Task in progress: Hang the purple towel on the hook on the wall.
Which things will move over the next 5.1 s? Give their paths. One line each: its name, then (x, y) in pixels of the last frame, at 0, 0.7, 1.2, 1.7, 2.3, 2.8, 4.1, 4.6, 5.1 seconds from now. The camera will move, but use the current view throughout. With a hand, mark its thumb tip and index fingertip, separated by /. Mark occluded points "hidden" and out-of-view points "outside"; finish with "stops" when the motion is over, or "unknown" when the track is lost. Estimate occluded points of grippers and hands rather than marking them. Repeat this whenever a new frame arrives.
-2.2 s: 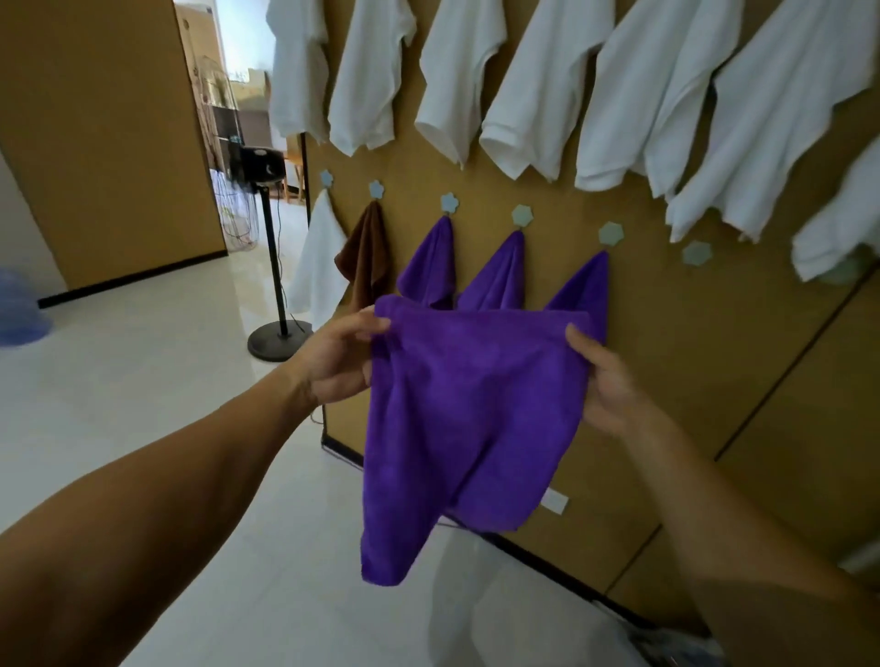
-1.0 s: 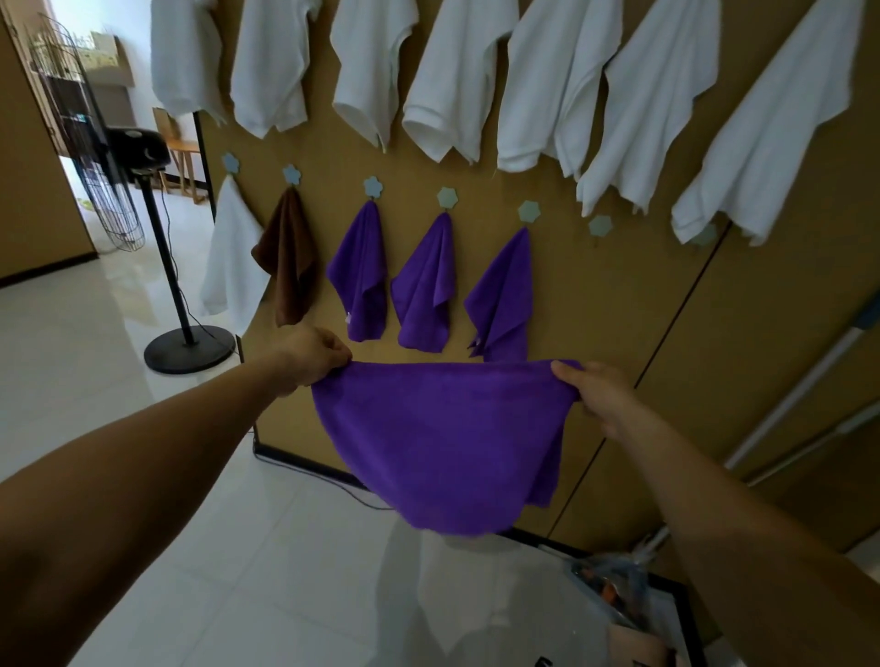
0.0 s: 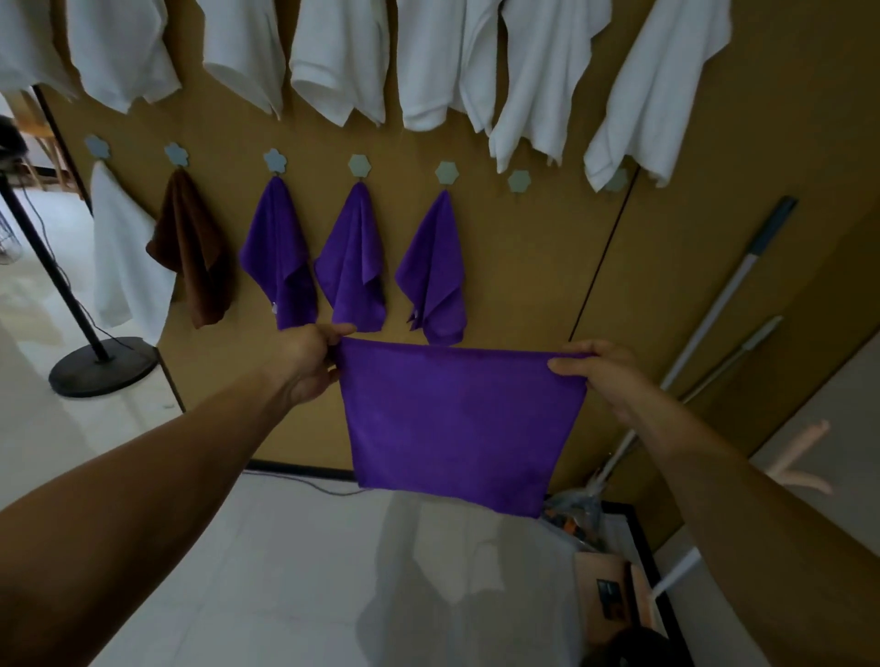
purple towel: (457, 424) (593, 343) (561, 313) (510, 240) (513, 244) (517, 248) (511, 256) (503, 261) (505, 274)
left hand: (336, 346)/(358, 330) (504, 290)/(499, 294) (516, 243)/(506, 244) (509, 196)/(505, 209) (499, 223)/(493, 233) (502, 216)/(507, 207) (495, 264)/(488, 248) (486, 281)/(481, 272) (432, 385)/(401, 366)
right hand: (547, 365)/(559, 353) (652, 300)/(666, 306) (567, 271)/(570, 270) (544, 204)/(545, 216) (524, 206)/(529, 212) (525, 212)/(519, 205) (519, 270)/(525, 249) (511, 294)/(513, 289) (463, 365)/(459, 352)

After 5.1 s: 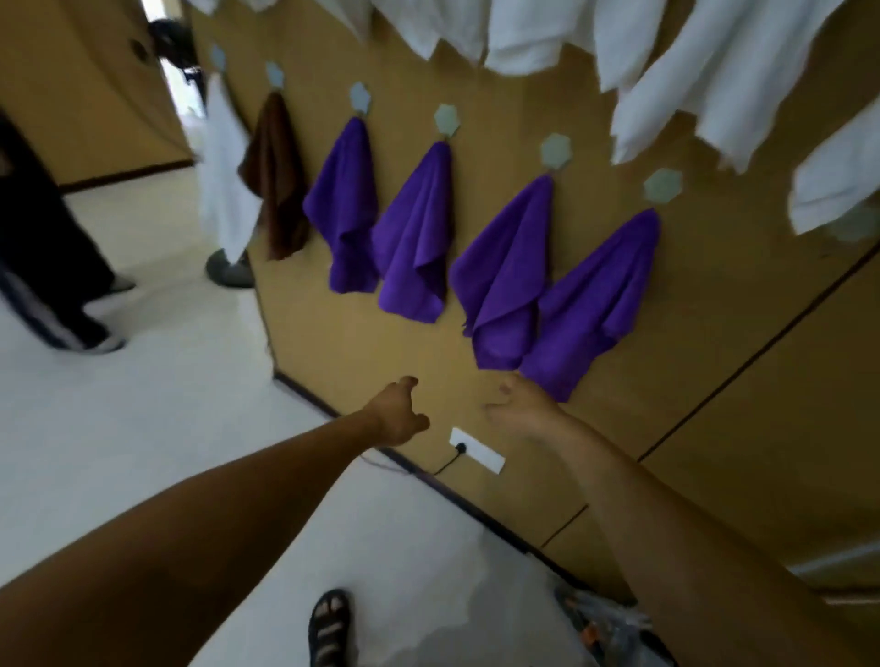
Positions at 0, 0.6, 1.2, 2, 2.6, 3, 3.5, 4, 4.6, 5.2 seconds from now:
purple towel: hidden outside outside outside outside outside outside (119, 491) (359, 482) (413, 501)
left hand: (428, 421)/(409, 379) outside outside outside outside outside outside (45, 411)/(55, 425) (325, 341)/(316, 357) (366, 311)/(375, 321)
right hand: (480, 413)/(489, 391) outside outside outside outside outside outside (156, 396)/(112, 377) (423, 366)/(364, 356) (562, 468)/(540, 470)

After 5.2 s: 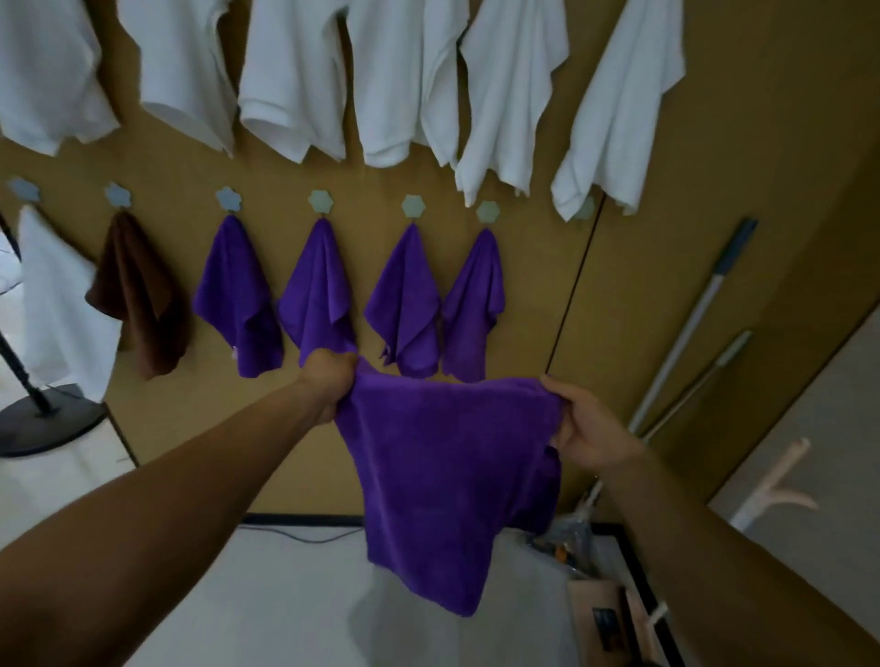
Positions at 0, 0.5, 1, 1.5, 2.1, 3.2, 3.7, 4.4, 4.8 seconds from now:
purple towel: (447, 474) (458, 460) (448, 495) (439, 483) (445, 476) (568, 434) (567, 363) (578, 272) (571, 285)
left hand: (352, 359)/(358, 365) (339, 397)/(358, 377) (341, 387)/(332, 401) (330, 407)/(326, 404) (327, 401)/(322, 399) (503, 326)/(506, 321) (565, 305)/(557, 309) (561, 219)/(564, 225) (560, 241)/(559, 252)
right hand: (535, 382)/(525, 390) (587, 373)/(575, 374) (580, 404)/(574, 405) (559, 408)/(557, 408) (547, 396)/(545, 402) (630, 338)/(623, 337) (599, 304)/(608, 312) (595, 221)/(596, 231) (583, 238)/(587, 250)

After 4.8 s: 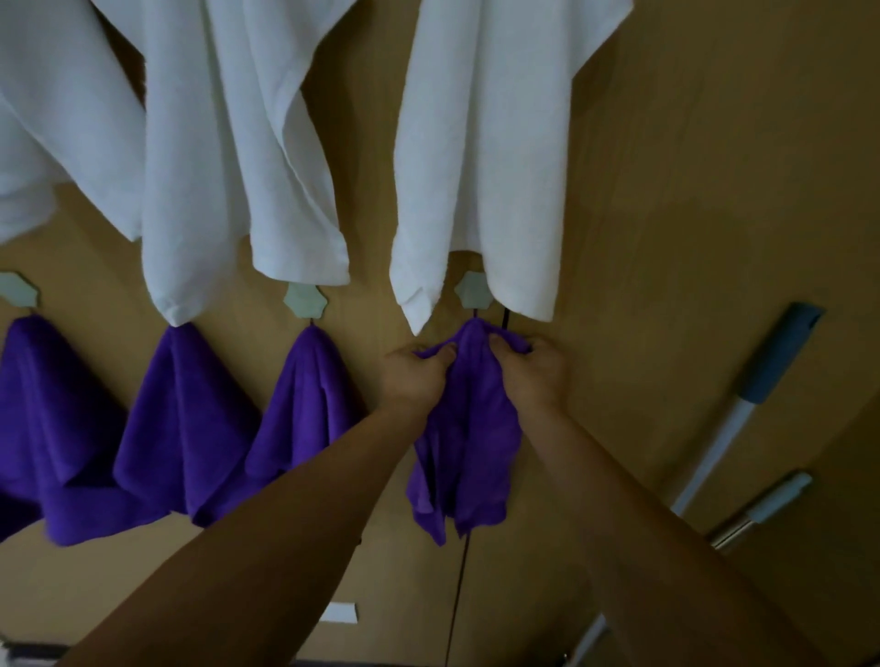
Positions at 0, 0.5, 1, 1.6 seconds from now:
purple towel: (467, 426) (468, 440) (458, 448) (463, 432)
left hand: (451, 344)/(448, 363) (452, 356)/(461, 332) (455, 416)/(472, 386) (444, 422)/(437, 403)
right hand: (493, 336)/(501, 357) (500, 373)/(490, 339) (476, 429)/(475, 386) (484, 430)/(474, 408)

